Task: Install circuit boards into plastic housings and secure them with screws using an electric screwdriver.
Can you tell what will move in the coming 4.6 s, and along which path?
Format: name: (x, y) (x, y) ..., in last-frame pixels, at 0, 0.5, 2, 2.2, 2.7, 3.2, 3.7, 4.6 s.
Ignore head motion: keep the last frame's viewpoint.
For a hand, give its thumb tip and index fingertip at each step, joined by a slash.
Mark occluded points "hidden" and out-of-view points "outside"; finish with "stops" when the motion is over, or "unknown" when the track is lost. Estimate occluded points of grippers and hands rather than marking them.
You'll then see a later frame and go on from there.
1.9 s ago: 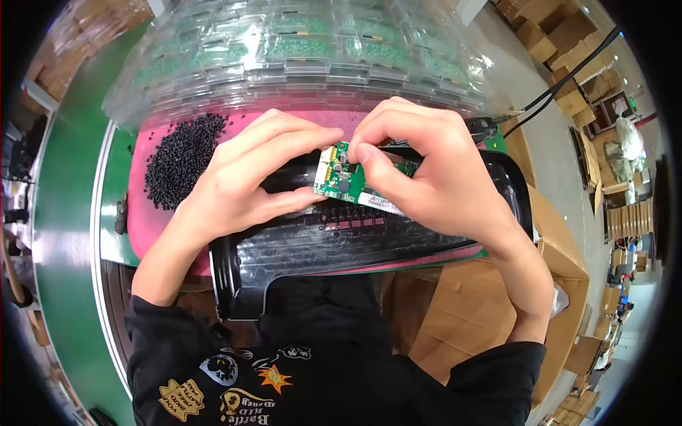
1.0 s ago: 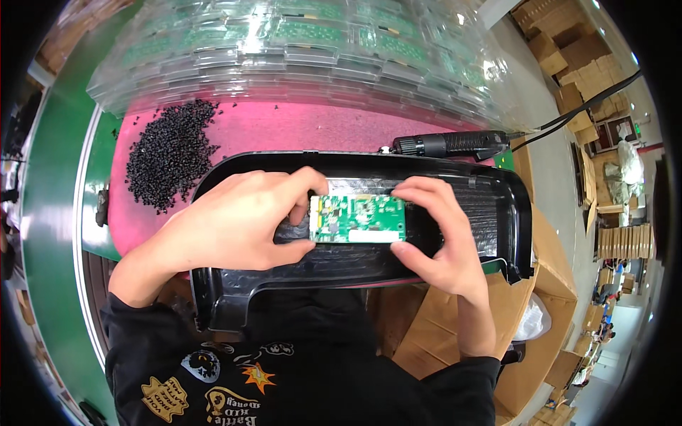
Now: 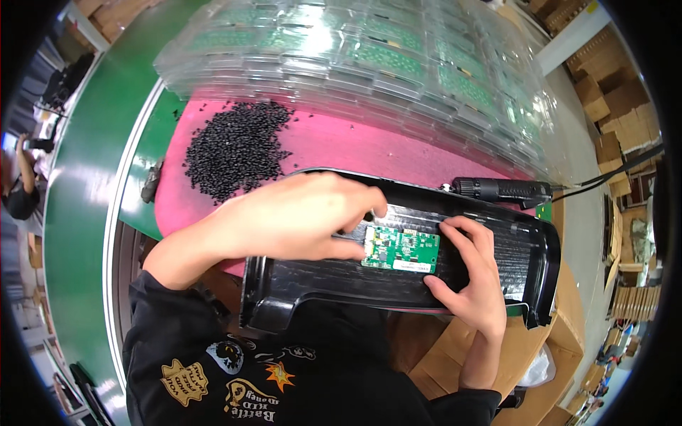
black electric screwdriver: (501, 191) (501, 191) (544, 315) (535, 326) (520, 336) (559, 267) (553, 248) (527, 316)
handful of small black screws: hidden hidden (394, 232) (394, 239) (388, 255) hidden hidden (390, 251)
left hand: (354, 250)/(374, 214) (271, 124)/(275, 113) (389, 238)/(408, 210) (387, 244)/(410, 213) (372, 263)/(385, 251) (370, 193)/(377, 188) (365, 252)/(371, 241) (372, 256)/(372, 243)
right hand: (432, 280)/(445, 228) (543, 198)/(549, 180) unknown

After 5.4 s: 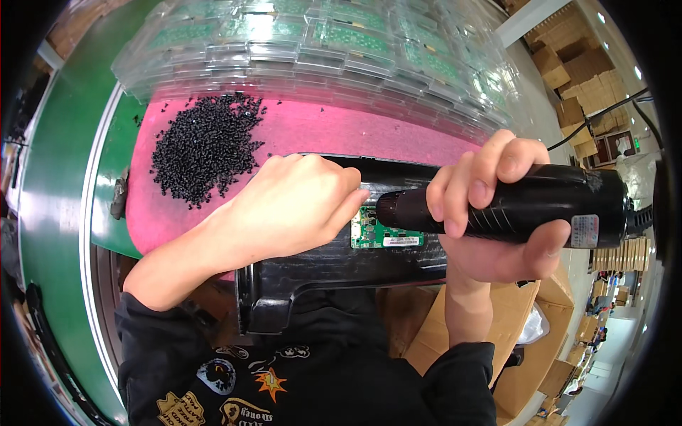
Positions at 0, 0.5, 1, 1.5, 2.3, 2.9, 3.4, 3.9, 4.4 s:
black electric screwdriver: (506, 204) (494, 166) (525, 246) (526, 271) (519, 280) (490, 257) (518, 271) (529, 288) (538, 262)
handful of small black screws: hidden hidden (378, 216) (379, 222) hidden hidden (379, 227) (383, 242) hidden
left hand: (352, 198)/(327, 199) (344, 197)/(336, 189) (366, 227)/(366, 207) (371, 230)/(375, 213) (359, 229)/(355, 215) (358, 210)/(349, 195) (361, 239)/(362, 219) (371, 247)/(377, 227) (365, 272)/(396, 163)
right hand: (579, 246)/(506, 161) (508, 183)/(427, 121) (617, 322)/(592, 214) (607, 356)/(602, 257) (568, 384)/(568, 261) (493, 366)/(438, 226) (587, 371)/(576, 246) (597, 372)/(598, 273) (584, 320)/(558, 228)

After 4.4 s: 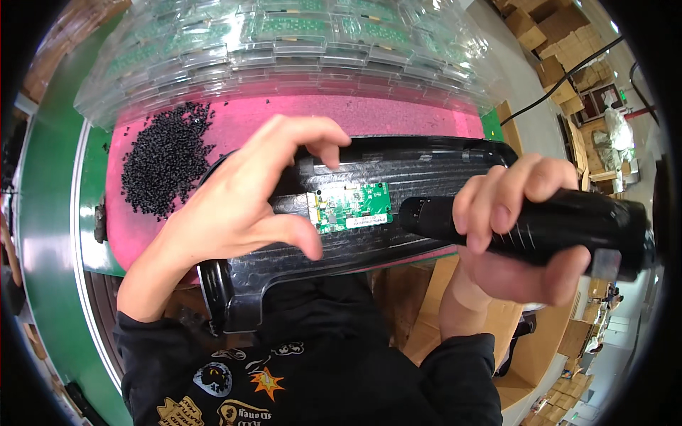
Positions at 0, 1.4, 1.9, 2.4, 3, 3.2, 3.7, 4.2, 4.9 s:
green circuit board: (351, 208) (354, 228) (59, 120) (46, 158) (36, 206) (35, 223) (35, 223) hidden hidden
black plastic housing: (357, 207) (379, 230) (81, 148) (59, 175) (38, 208) (32, 219) (32, 219) hidden hidden
black electric screwdriver: (522, 226) (449, 114) stops
black plastic housing: hidden hidden (511, 320) (498, 309) (594, 228) (596, 191) (422, 238) (350, 203) (346, 192)
translucent white plastic bag: (543, 293) (543, 293) (536, 286) (551, 274) stops
left hand: (324, 259)/(338, 138) (275, 186)/(265, 173) (78, 171)/(79, 147) (66, 198)/(55, 180) (36, 127)/(37, 107) (111, 95)/(118, 53) (325, 152)/(340, 102) (278, 158)/(276, 142) (285, 158)/(287, 140)
right hand: (586, 296)/(537, 181) (555, 143)/(544, 131) (573, 286)/(558, 291) (520, 301)/(518, 304) (571, 241)/(583, 232) (561, 242)/(575, 241) (427, 283)/(431, 283) outside outside

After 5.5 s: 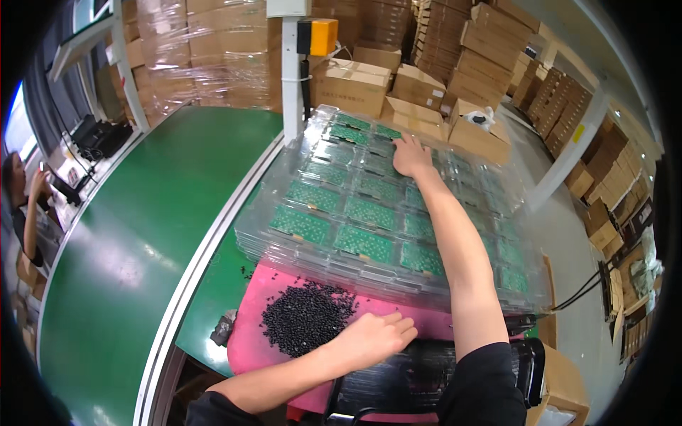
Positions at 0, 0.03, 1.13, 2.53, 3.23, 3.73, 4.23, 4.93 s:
green circuit board: (391, 134) (391, 133) (439, 328) (449, 358) (426, 373) stops
left hand: (397, 341)/(400, 334) (398, 341)/(401, 334) (409, 341)/(427, 332) (413, 369)/(435, 339) (394, 383)/(410, 358) (395, 383)/(409, 357) (356, 308)/(357, 292) (342, 294)/(339, 290)
right hand: (397, 154)/(395, 141) (397, 154)/(395, 140) (461, 356)/(461, 329) (464, 377)/(481, 343) (446, 387)/(455, 361) (446, 387)/(455, 359) (523, 334)/(533, 317) (548, 296)/(564, 292)

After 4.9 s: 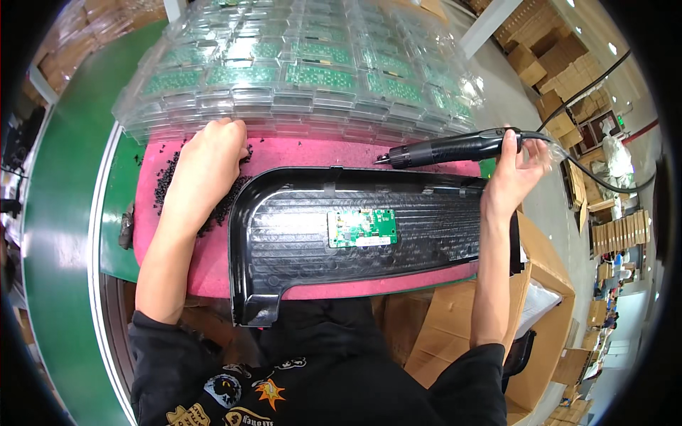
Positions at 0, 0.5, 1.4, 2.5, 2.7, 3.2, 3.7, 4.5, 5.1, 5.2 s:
black electric screwdriver: (453, 148) (495, 150) (490, 255) (485, 173) (483, 165) (470, 209) (454, 211) (440, 168) stops
handful of small black screws: hidden (329, 186) (352, 220) hidden hidden hidden (355, 217) hidden hidden hidden
left hand: (236, 149)/(231, 144) (320, 178)/(322, 179) (350, 212)/(351, 221) (335, 236)/(333, 223) (327, 236)/(327, 224) (344, 237)/(342, 221) (340, 226)/(342, 210) (313, 211)/(314, 202) (324, 193)/(319, 186) (324, 194)/(315, 188)
right hand: (503, 129)/(524, 131) (526, 127)/(507, 99) (560, 310)/(567, 225) (453, 156)/(455, 135) (439, 154)/(442, 134) (539, 209)/(516, 153) (543, 245)/(524, 160) (392, 159)/(391, 112) (387, 160)/(392, 122) (378, 160)/(388, 125)

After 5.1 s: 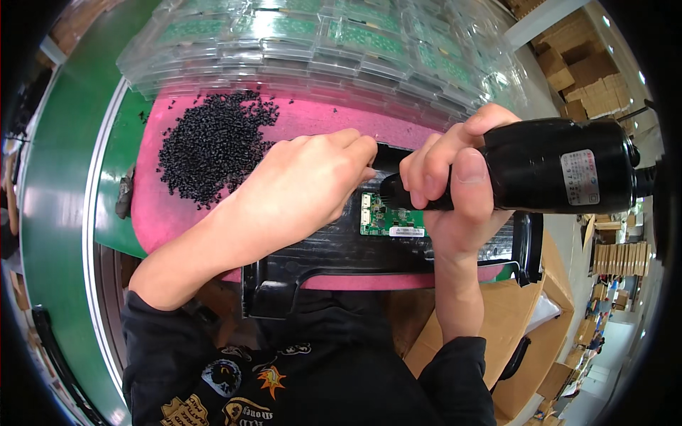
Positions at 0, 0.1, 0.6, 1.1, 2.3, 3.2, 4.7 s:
black electric screwdriver: (511, 173) (507, 166) (503, 152) (543, 244) (503, 222) (552, 268) (550, 214)
left hand: (362, 172)/(356, 163) (361, 173)/(351, 165) (347, 181)/(343, 174) (376, 211)/(381, 197) (365, 190)/(355, 176) (379, 234)/(385, 204) (342, 155)/(346, 132)
right hand: (465, 152)/(470, 107) (451, 149)/(462, 109) (418, 145)/(438, 105) (601, 256)/(588, 165) (439, 240)/(448, 163) (584, 284)/(582, 200) (521, 216)/(515, 181)

